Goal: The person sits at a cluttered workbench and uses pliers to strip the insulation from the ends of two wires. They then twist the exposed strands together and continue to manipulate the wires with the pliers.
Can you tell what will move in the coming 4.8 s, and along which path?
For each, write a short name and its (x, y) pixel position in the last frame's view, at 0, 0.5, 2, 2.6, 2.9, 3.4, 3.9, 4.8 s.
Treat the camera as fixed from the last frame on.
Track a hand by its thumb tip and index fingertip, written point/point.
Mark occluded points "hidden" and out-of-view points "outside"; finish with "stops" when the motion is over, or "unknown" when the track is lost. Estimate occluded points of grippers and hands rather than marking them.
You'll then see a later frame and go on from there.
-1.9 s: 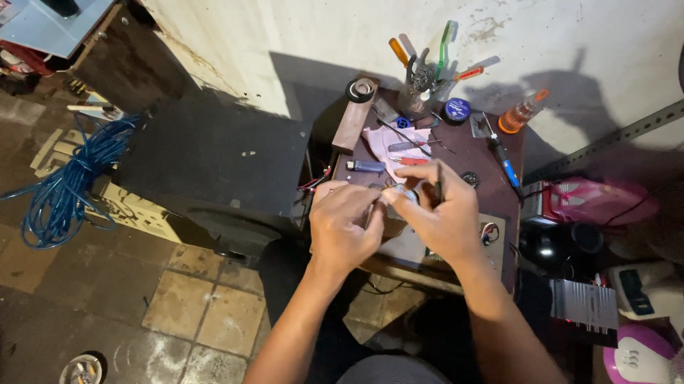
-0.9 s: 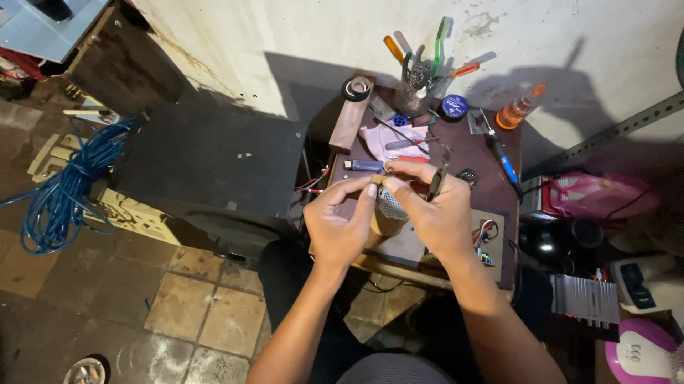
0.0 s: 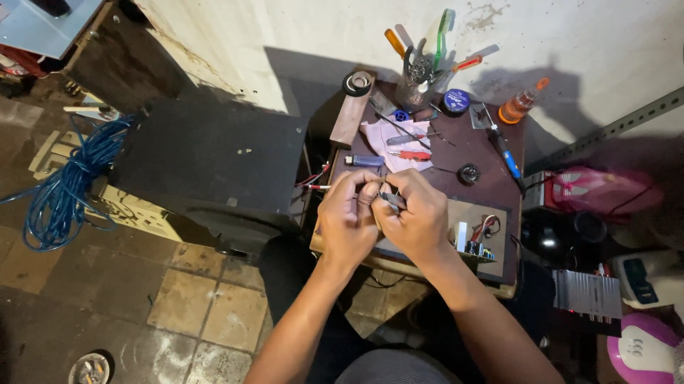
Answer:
slim metal utility knife: (394, 201) (403, 198) (407, 193) (386, 188) stops
thin wires with small yellow component: (373, 195) (376, 191) (375, 180) (372, 183) (370, 182) (366, 184) (366, 181) (367, 177)
left hand: (372, 178)/(379, 178) (371, 178)/(381, 185) (366, 171)/(370, 170) (364, 170)/(369, 169) (361, 171)/(364, 172) stops
right hand: (393, 185)/(385, 186) (396, 182)/(388, 191) (401, 198)/(387, 198) (388, 196)/(377, 209) (388, 197)/(383, 217) (383, 197)/(382, 221) (377, 198)/(379, 226) (380, 200)/(384, 226)

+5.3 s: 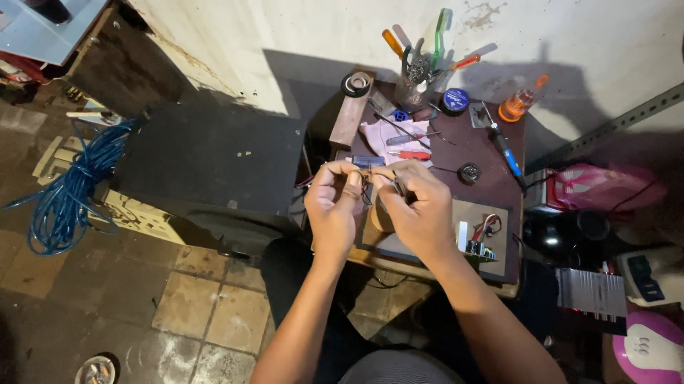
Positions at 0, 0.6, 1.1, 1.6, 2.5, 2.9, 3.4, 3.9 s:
slim metal utility knife: (399, 188) (387, 190) (383, 196) (392, 195) (376, 191) (372, 189) (409, 179) (427, 180)
thin wires with small yellow component: (367, 179) (361, 186) (360, 189) (359, 189) (359, 179) (358, 180) (377, 176) (387, 171)
left hand: (355, 173)/(357, 174) (357, 176)/(358, 182) (355, 170)/(359, 182) (360, 169)/(360, 181) (352, 161)/(354, 169) (349, 159)/(353, 167) (370, 175)/(369, 157) (377, 176)/(378, 165)
right hand: (382, 180)/(376, 179) (375, 179)/(370, 186) (374, 183)/(365, 180) (377, 183)/(365, 182) (382, 203)/(372, 183) (380, 203)/(369, 186) (386, 179)/(386, 163) (401, 173)/(397, 168)

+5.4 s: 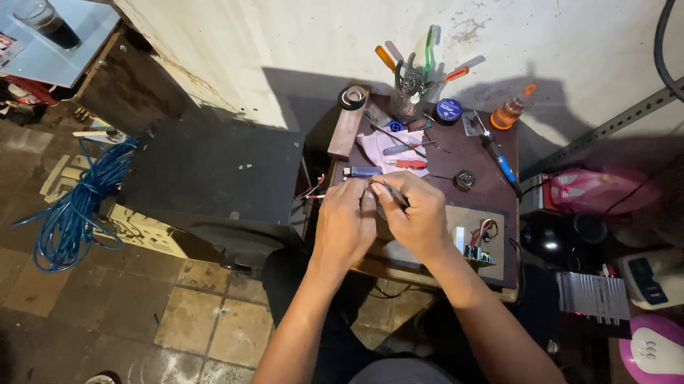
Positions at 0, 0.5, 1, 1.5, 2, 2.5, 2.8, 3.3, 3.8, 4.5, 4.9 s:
slim metal utility knife: (397, 195) (407, 170) (405, 165) (402, 173) (412, 169) (403, 169) (402, 165) (391, 163) (414, 161) (447, 160) (528, 202)
thin wires with small yellow component: (371, 181) (373, 183) (374, 189) (357, 182) (364, 174) (369, 177) (364, 178) (345, 181) (330, 179) (362, 202) (350, 223)
left hand: (367, 191)/(370, 192) (366, 187)/(367, 204) (365, 189)/(367, 208) (356, 186)/(359, 199) (355, 178)/(364, 163) (366, 179)/(371, 177) (360, 176)/(367, 189) (362, 171)/(356, 188) (342, 170)/(349, 182) (355, 200)/(357, 191) (349, 223)/(353, 215)
right hand: (378, 183)/(373, 181) (382, 172)/(374, 173) (376, 174)/(370, 174) (363, 178)/(362, 174) (377, 172)/(373, 168) (376, 178)/(373, 172) (367, 177)/(366, 171) (358, 170)/(357, 171) (353, 169)/(339, 173) (448, 169)/(427, 170) (527, 174)/(513, 153)

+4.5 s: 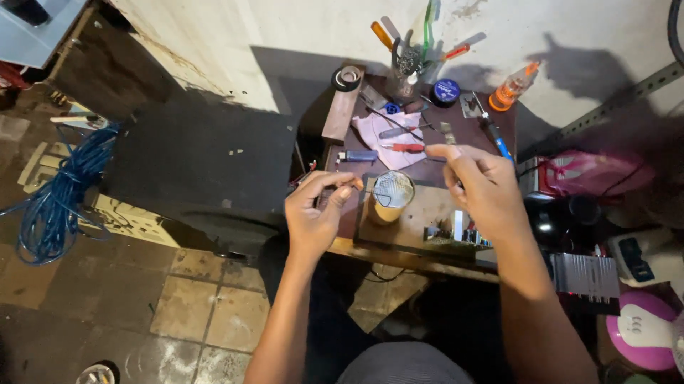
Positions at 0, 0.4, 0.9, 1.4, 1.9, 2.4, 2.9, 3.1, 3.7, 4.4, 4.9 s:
slim metal utility knife: (450, 141) (533, 185) (524, 155) (476, 148) (478, 160) stops
thin wires with small yellow component: (361, 187) (348, 209) (361, 221) (354, 229) (363, 218) (369, 229) (382, 222) (379, 233) (372, 240) (350, 234) (354, 234)
left hand: (354, 185)/(356, 175) (348, 209)/(351, 201) (358, 224)/(357, 216) (364, 229)/(360, 218) (365, 220)/(364, 208) (363, 223)/(372, 208) (382, 239)/(362, 219) (379, 230)/(378, 219) (359, 235)/(362, 233) (345, 230)/(343, 227) (360, 236)/(359, 227)
right hand: (451, 151)/(429, 153) (531, 155)/(516, 134) (522, 153)/(506, 150) (481, 152)/(476, 147) (438, 187)/(436, 179) (379, 234)/(373, 220) (396, 221)/(387, 219) (390, 224)/(380, 224) (393, 240)/(386, 236) (358, 237)/(353, 228) (371, 230)/(361, 229)

